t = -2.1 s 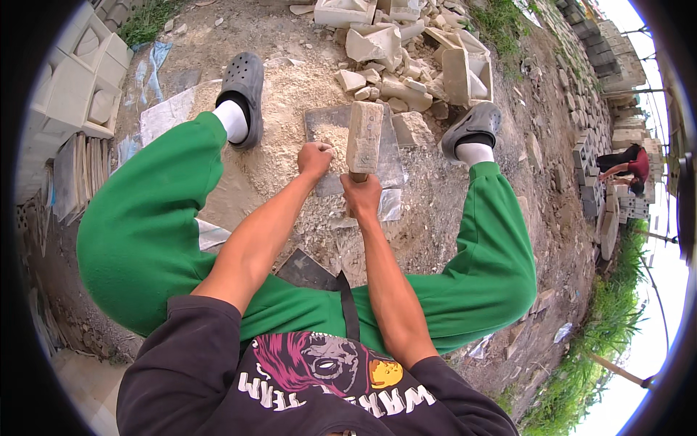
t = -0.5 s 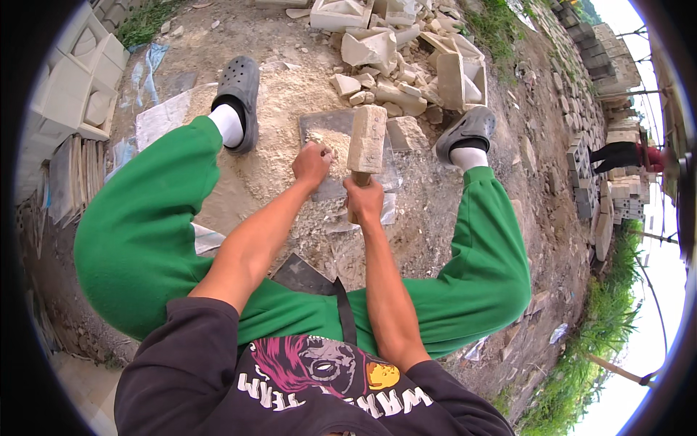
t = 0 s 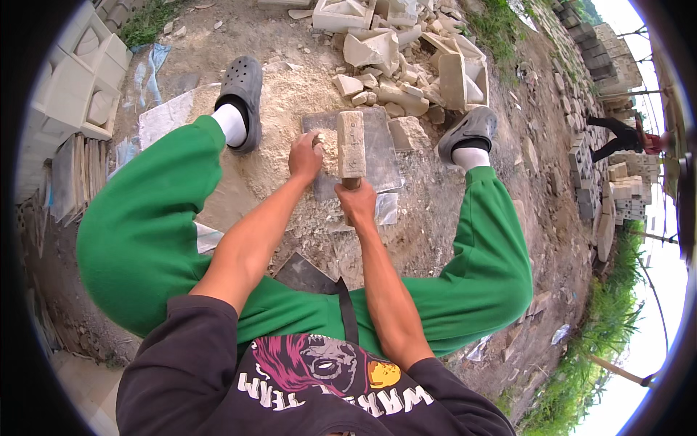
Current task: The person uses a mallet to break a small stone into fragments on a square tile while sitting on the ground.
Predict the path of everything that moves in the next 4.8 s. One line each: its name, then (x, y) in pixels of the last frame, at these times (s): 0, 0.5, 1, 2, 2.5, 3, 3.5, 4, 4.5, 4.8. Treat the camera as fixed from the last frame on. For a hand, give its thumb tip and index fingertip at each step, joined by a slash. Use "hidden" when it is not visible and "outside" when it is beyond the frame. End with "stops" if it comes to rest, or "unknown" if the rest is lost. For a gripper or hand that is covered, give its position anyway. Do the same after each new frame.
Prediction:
wooden block mallet: (351, 147) (344, 151) (349, 151) (348, 155) (363, 147) (374, 156) (373, 156) (373, 135) (351, 138) (352, 146)
small pale stone: hidden (314, 143) (316, 145) (295, 146) (295, 150) (295, 150) (295, 150) hidden hidden hidden
left hand: (319, 145)/(318, 133) (315, 150)/(308, 141) (317, 153)/(310, 143) (299, 152)/(290, 144) (323, 173)/(317, 160) (302, 189)/(299, 177) (315, 165)/(310, 163) (303, 159)/(298, 143) (298, 163)/(297, 152) (301, 161)/(298, 153)
right hand: (338, 185)/(345, 188) (335, 189)/(341, 195) (336, 188)/(342, 192) (339, 192)/(345, 198) (346, 183)/(352, 189) (353, 188)/(356, 194) (352, 188)/(355, 194) (354, 171)/(358, 175) (340, 179)/(346, 181) (343, 182)/(349, 184)

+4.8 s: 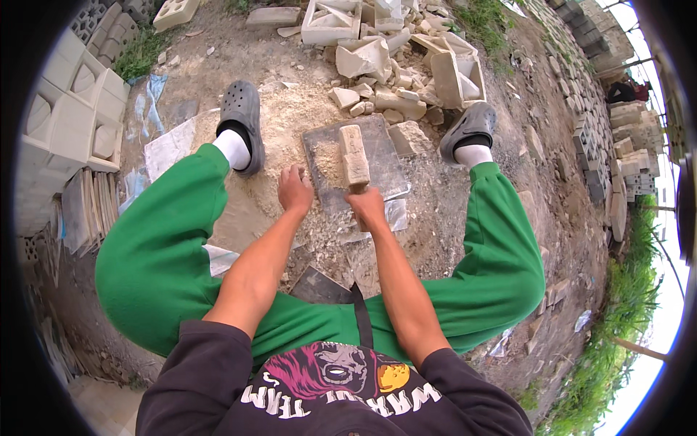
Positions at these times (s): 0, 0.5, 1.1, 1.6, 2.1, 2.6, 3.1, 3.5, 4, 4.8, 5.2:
wooden block mallet: (354, 157) (362, 158) (373, 151) (376, 155) (373, 146) (374, 155) (347, 161) (343, 165) (337, 160) (349, 159) (354, 164)
left hand: (306, 177)/(302, 170) (331, 170)/(327, 158) (327, 171)/(327, 162) (337, 155)/(335, 150) (341, 169)/(335, 155) (333, 168)/(323, 159) (322, 175)/(314, 162) (322, 178)/(315, 165) (315, 183)/(304, 162) (330, 193)/(321, 180) (337, 176)/(328, 166)
right hand: (349, 194)/(356, 195) (350, 196)/(353, 200) (357, 190)/(361, 195) (358, 191)/(362, 198) (357, 186)/(361, 191) (357, 193)/(362, 197) (342, 200)/(348, 203) (338, 201)/(344, 204) (332, 198)/(338, 203) (342, 198)/(347, 201) (348, 201)/(352, 203)

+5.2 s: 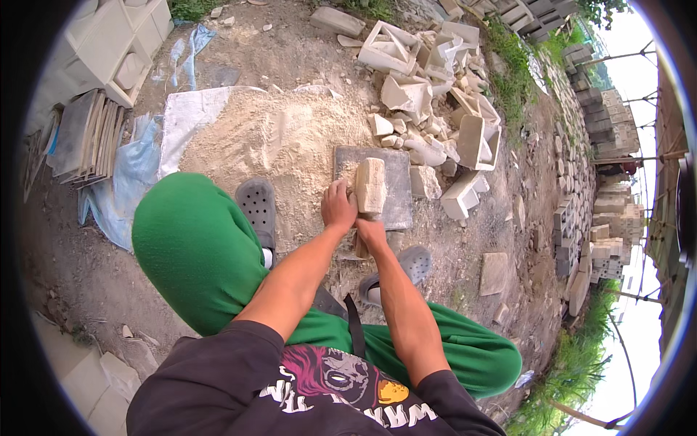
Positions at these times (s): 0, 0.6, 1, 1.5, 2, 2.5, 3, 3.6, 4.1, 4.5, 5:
wooden block mallet: (370, 189) (388, 178) (375, 190) (368, 187) (365, 188) (400, 124) (395, 192) (380, 198) (375, 195) (383, 194) (383, 199)
left hand: (352, 196)/(346, 183) (346, 192)/(345, 182) (345, 190)/(343, 186) (343, 188)/(343, 183) (344, 188)/(346, 182) (330, 161)/(334, 154) (338, 195)/(343, 183) (354, 195)/(354, 188) (351, 195)/(354, 191) (350, 195)/(353, 190) (357, 195)/(352, 182)
right hand: (355, 221)/(357, 224) (365, 216)/(366, 222) (355, 218)/(358, 223) (348, 215)/(351, 221) (347, 217)/(350, 221) (412, 165)/(421, 168) (392, 231)/(395, 230) (364, 230)/(367, 227) (368, 222)/(371, 215) (365, 224)/(369, 218) (369, 230)/(371, 230)

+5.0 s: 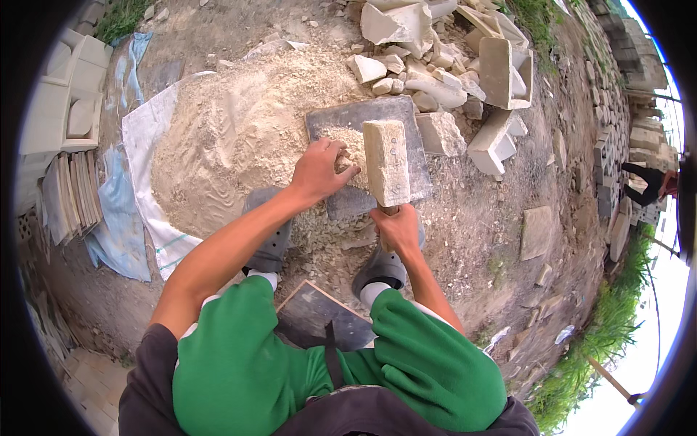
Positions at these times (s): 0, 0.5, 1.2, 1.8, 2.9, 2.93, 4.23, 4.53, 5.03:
wooden block mallet: (387, 166) (375, 158) (369, 163) (371, 161) (376, 154) (373, 157) (362, 162) (380, 155) (369, 161)
left hand: (351, 169)/(342, 152) (344, 171)/(342, 157) (342, 169)/(340, 162) (341, 171)/(338, 156) (340, 159)/(335, 159) stops
right hand: (373, 212)/(378, 208) (365, 202)/(373, 193) (365, 209)/(372, 200) (368, 211)/(375, 207) (360, 203)/(366, 198) (358, 203)/(364, 198) (357, 209)/(364, 203) (360, 203)/(367, 193) (362, 202)/(367, 194)

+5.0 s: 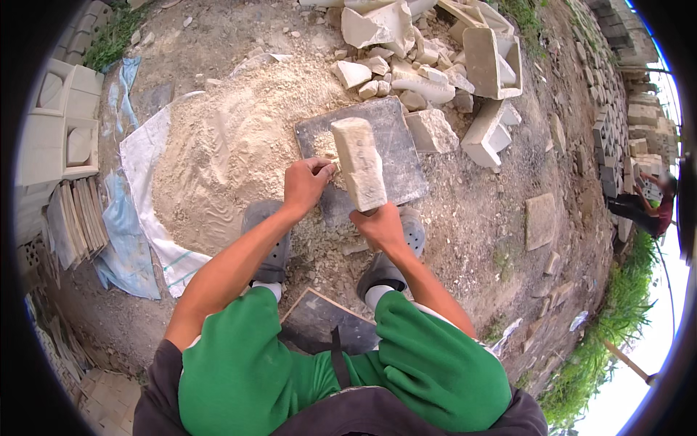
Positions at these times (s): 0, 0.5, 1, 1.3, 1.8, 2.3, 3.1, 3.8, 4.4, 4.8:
wooden block mallet: (359, 166) (355, 169) (356, 165) (354, 167) (362, 164) (384, 163) (365, 172) (381, 162) (355, 169) (359, 171)
left hand: (332, 168)/(330, 165) (332, 166)/(317, 152) (330, 167)/(324, 161) (332, 166)/(326, 159) (331, 166)/(324, 156) (334, 150)/(329, 147) (338, 175)/(334, 156) (340, 162)/(341, 159) (330, 178)/(325, 163) (330, 177)/(319, 162)
right hand: (357, 207)/(361, 198) (355, 218)/(364, 208) (357, 218)/(365, 209) (358, 217)/(367, 210) (364, 214)/(372, 209) (379, 213)/(386, 212) (362, 217)/(370, 213) (370, 213)/(378, 211) (357, 221)/(366, 210) (359, 222)/(367, 212)

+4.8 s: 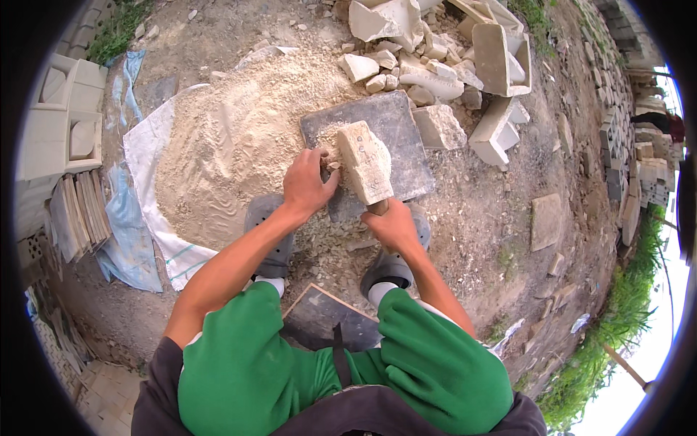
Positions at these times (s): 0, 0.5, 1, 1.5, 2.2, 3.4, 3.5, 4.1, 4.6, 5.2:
wooden block mallet: (365, 166) (381, 157) (363, 168) (391, 155) (388, 152) (372, 154) (376, 153) (370, 153) (364, 160) (366, 161)
left hand: (335, 172)/(325, 156) (340, 166)/(338, 158) (334, 166)/(329, 159) (350, 159)/(348, 153) (341, 161)/(342, 155) (337, 167)/(340, 160) (340, 165)/(342, 159) (337, 165)/(337, 160) (340, 165)/(339, 161) (337, 160)/(335, 155)
right hand: (364, 218)/(372, 208) (372, 206)/(379, 201) (365, 214)/(373, 203) (379, 210)/(386, 206) (376, 204)/(383, 196) (365, 205)/(373, 203) (367, 204)/(375, 202) (362, 205)/(369, 201) (358, 207)/(368, 199) (365, 209)/(373, 200)

